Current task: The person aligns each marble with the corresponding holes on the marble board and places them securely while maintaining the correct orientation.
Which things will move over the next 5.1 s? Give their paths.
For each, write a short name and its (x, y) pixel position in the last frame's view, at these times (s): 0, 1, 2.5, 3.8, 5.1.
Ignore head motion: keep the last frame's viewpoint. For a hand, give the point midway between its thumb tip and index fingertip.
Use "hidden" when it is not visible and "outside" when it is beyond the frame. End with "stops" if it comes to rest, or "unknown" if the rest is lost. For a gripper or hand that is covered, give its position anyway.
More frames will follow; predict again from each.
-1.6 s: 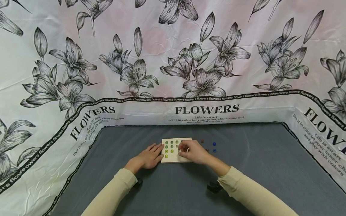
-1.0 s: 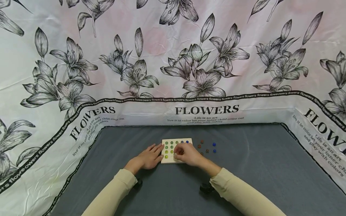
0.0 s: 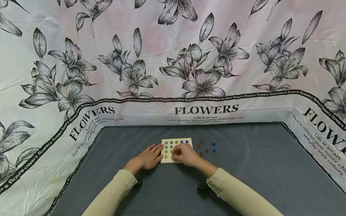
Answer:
right hand: (175, 156) (175, 156) (208, 153) (216, 142) (216, 143)

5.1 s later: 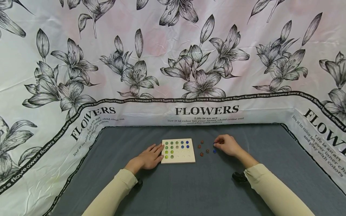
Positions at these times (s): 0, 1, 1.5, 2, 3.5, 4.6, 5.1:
blue marble: (215, 145) (217, 143) (212, 143) (206, 144) (182, 150) (179, 151) (178, 151)
right hand: (216, 144) (218, 142) (214, 144) (207, 145) (183, 151) (180, 151) (180, 151)

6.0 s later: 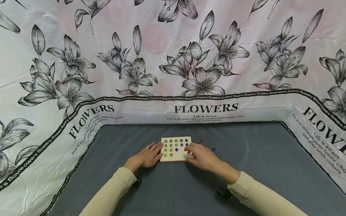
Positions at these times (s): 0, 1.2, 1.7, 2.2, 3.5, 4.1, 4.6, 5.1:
right hand: (187, 154) (213, 145) (214, 143) (215, 146) (215, 149) (216, 148) (215, 146) (211, 146)

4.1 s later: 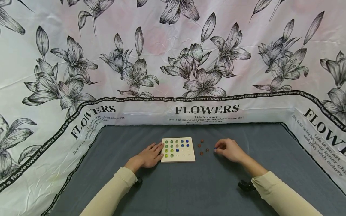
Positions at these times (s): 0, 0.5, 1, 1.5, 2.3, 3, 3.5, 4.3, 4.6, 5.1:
blue marble: (215, 150) (214, 147) (210, 147) (206, 146) (196, 145) (188, 146) (185, 148) (180, 153) stops
right hand: (216, 149) (215, 147) (212, 147) (207, 147) (197, 146) (189, 147) (186, 149) (181, 154) stops

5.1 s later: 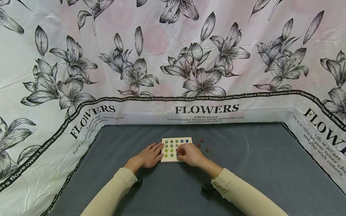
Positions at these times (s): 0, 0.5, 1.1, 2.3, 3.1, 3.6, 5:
right hand: (180, 156) (179, 155) (181, 154) (201, 153) (211, 147) (210, 146) (209, 149)

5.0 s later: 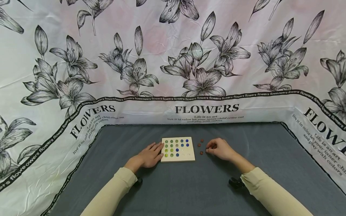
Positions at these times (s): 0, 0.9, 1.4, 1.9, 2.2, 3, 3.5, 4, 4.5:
amber marble: (207, 149) (207, 149) (207, 149) (206, 149) (203, 148) (198, 147) (194, 146) (188, 146) (185, 147)
right hand: (209, 149) (209, 149) (209, 149) (207, 148) (205, 148) (200, 147) (196, 147) (190, 147) (187, 148)

